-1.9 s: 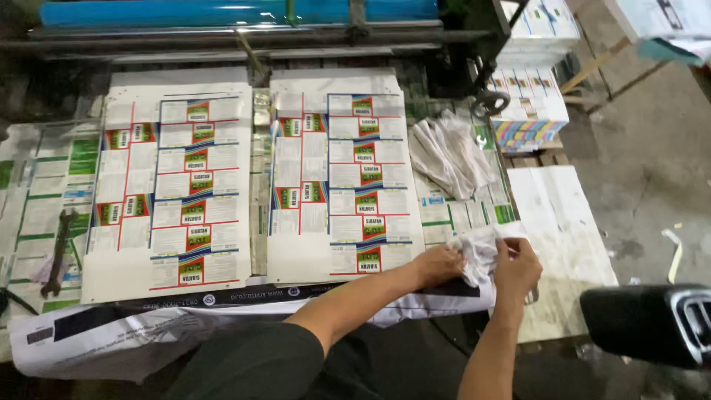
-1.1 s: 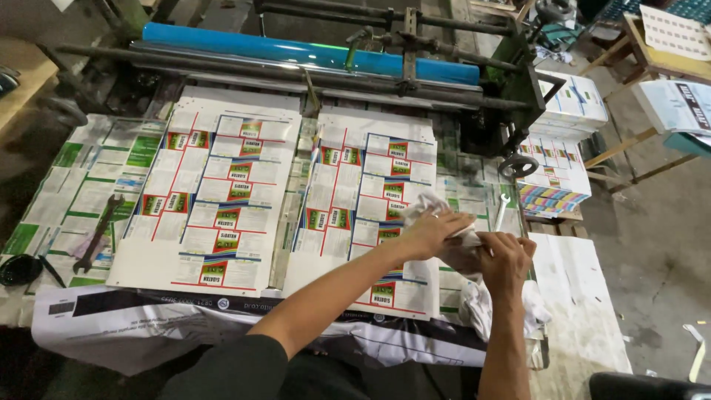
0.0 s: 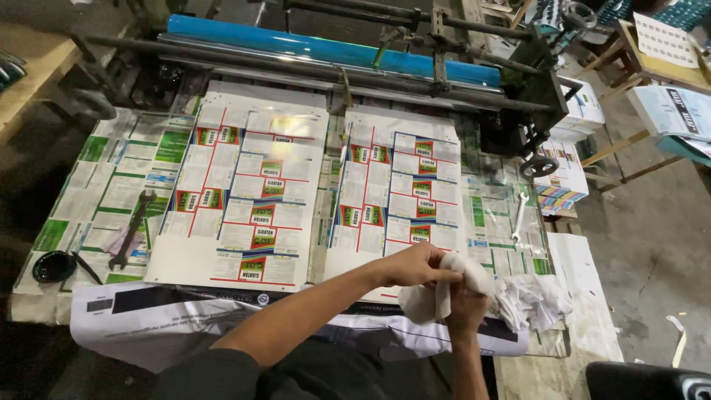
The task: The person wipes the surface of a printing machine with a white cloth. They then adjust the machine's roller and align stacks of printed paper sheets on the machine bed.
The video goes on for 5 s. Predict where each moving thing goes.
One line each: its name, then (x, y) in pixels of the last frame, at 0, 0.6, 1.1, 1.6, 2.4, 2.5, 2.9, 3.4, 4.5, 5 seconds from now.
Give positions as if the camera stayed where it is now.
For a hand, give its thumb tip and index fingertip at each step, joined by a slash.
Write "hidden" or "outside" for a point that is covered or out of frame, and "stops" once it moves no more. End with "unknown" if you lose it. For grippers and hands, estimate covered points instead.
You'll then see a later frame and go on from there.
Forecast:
stained off-white rag: (444, 287) (479, 242) (492, 275) (468, 267) (468, 267) (468, 267) (468, 267) (484, 244) (395, 213) (436, 145)
left hand: (459, 274)/(461, 278) (288, 259)/(290, 249) (210, 263)/(204, 245) (233, 255)/(222, 226) (232, 251)/(223, 223) (234, 250)/(225, 222) (243, 256)/(237, 232) (344, 277)/(330, 243) (368, 272)/(366, 244) (368, 271)/(366, 241)
right hand: (466, 274)/(464, 268) (489, 234)/(489, 233) (462, 253)/(485, 234) (374, 239)/(387, 225) (380, 237)/(389, 225) (381, 236)/(389, 224) (390, 235)/(397, 224) (467, 243)/(491, 217) (400, 224)/(424, 195) (416, 177)/(433, 169)

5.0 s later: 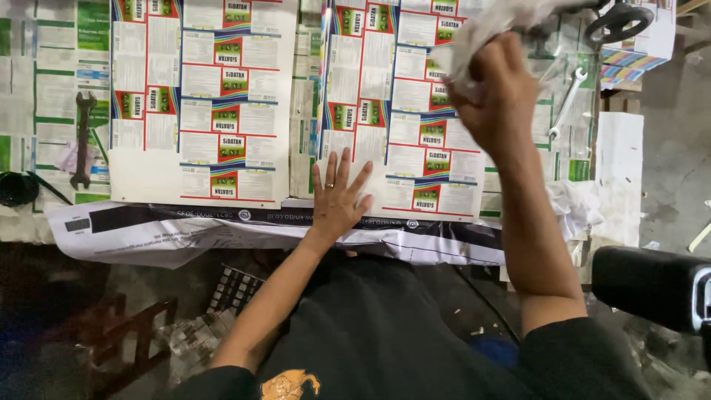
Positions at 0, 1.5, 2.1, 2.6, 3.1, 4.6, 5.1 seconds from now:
stained off-white rag: (489, 39) (379, 100) (399, 59) (499, 38) (384, 152) (476, 184) (394, 181)
left hand: (372, 196)/(369, 163) (375, 201)/(379, 170) (376, 199)/(379, 169) (378, 202)/(380, 168) (382, 203)/(353, 169) (350, 177)/(353, 158) (340, 154)/(345, 154)
right hand: (445, 81)/(474, 71) (339, 127)/(343, 87) (364, 78)/(371, 41) (448, 51)/(464, 17) (359, 180)/(350, 143) (420, 190)/(439, 163) (346, 198)/(371, 163)

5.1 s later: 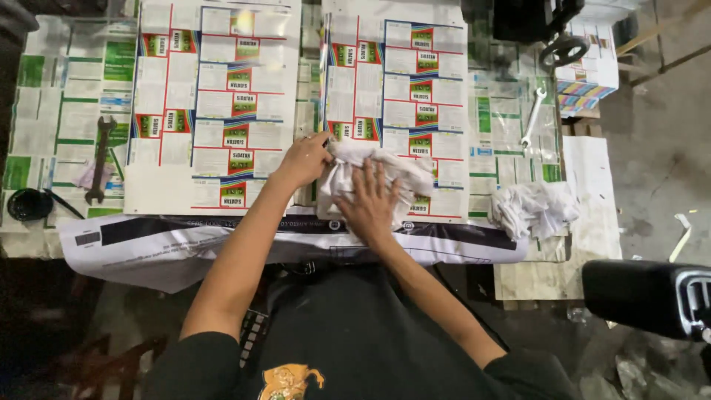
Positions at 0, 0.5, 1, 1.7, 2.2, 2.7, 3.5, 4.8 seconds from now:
stained off-white rag: (375, 176) (457, 138) (176, 140) (108, 23) (236, 35) (212, 101) (173, 158) (213, 151)
left hand: (328, 164)/(332, 164) (310, 193)/(312, 155) (180, 193)/(158, 164) (169, 176)/(143, 142) (165, 174)/(141, 141) (164, 178)/(132, 142) (127, 138)/(125, 116) (86, 171)/(74, 170)
right hand: (334, 199)/(355, 168) (445, 145)/(461, 135) (172, 169)/(162, 135) (102, 40)/(113, 22) (224, 49)/(242, 38) (219, 108)/(210, 86) (170, 202)/(157, 177) (196, 187)/(193, 159)

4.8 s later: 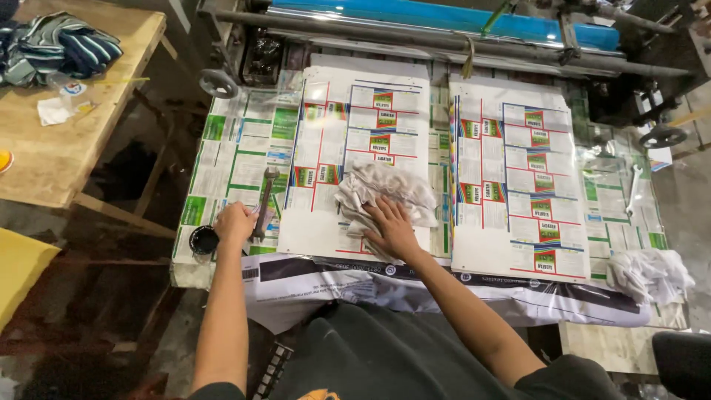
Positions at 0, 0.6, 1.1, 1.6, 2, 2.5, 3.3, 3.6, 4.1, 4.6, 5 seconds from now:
stained off-white rag: (386, 200) (385, 199) (388, 197) (391, 197) (392, 198) (390, 194) (388, 198) (389, 197) (385, 195) (382, 196) (343, 173)
small purple paper resembling a banknote: (251, 218) (224, 212) (255, 278) (279, 329) (294, 361) hidden hidden hidden hidden hidden hidden
left hand: (255, 214)/(244, 213) (216, 219)/(211, 207) unknown
right hand: (366, 232)/(366, 207) (365, 231)/(367, 205) (368, 229)/(370, 204) (369, 229)/(371, 203) (370, 230)/(371, 204) (368, 228)/(371, 203) (366, 229)/(368, 204) (366, 230)/(368, 204) (365, 228)/(367, 201) (353, 227)/(356, 198) (324, 204)/(325, 174)

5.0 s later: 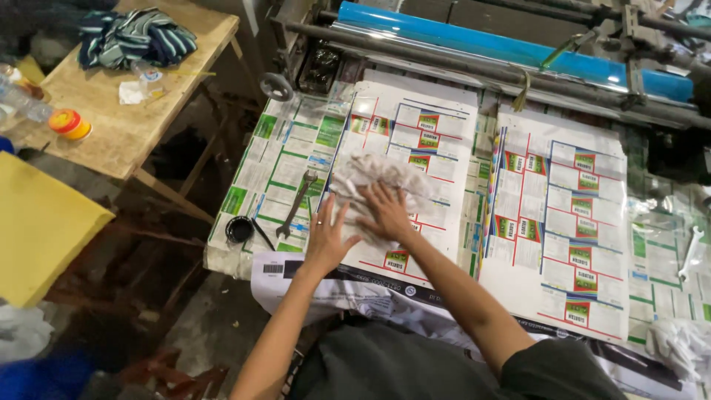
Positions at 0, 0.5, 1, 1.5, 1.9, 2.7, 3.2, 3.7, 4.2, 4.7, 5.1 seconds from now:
stained off-white rag: (381, 191) (376, 182) (396, 116) (440, 157) (393, 212) (392, 232) (417, 248) (443, 208) (285, 161) (290, 170) (290, 170)
left hand: (360, 239)/(345, 205) (367, 251)/(350, 208) (366, 240)/(353, 202) (369, 238)/(354, 200) (346, 179)/(342, 175) (360, 184)/(368, 165) (363, 199)/(361, 170) (358, 213)/(339, 184) (368, 251)/(365, 224) (368, 237)/(371, 224) (438, 229)/(426, 200)
right hand: (358, 219)/(363, 189) (359, 194)/(366, 166) (373, 135)/(382, 117) (399, 166)/(413, 151) (374, 236)/(378, 215) (369, 248)/(380, 226) (395, 265)/(407, 247) (445, 203)/(450, 192) (299, 169)/(312, 147) (517, 252)/(524, 231) (569, 238)/(600, 217)

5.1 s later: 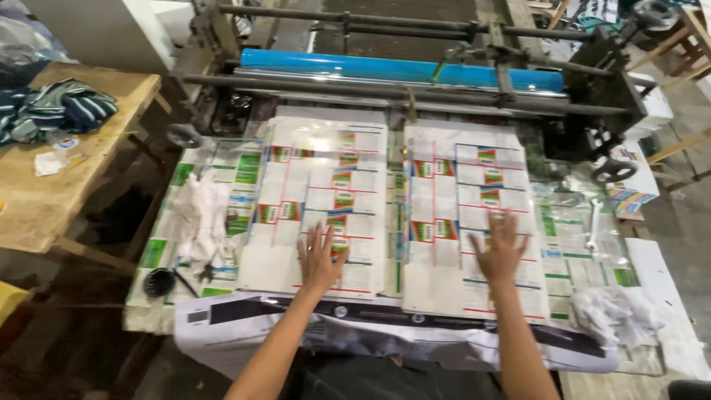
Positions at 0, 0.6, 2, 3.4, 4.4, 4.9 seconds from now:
left hand: (347, 251)/(331, 225) (351, 254)/(336, 227) (338, 290)/(336, 256) (334, 293)/(336, 264) stops
right hand: (469, 238)/(490, 213) (464, 245)/(481, 223) (462, 309)/(464, 264) (470, 297)/(474, 274) (461, 213)/(473, 191) (383, 47)/outside

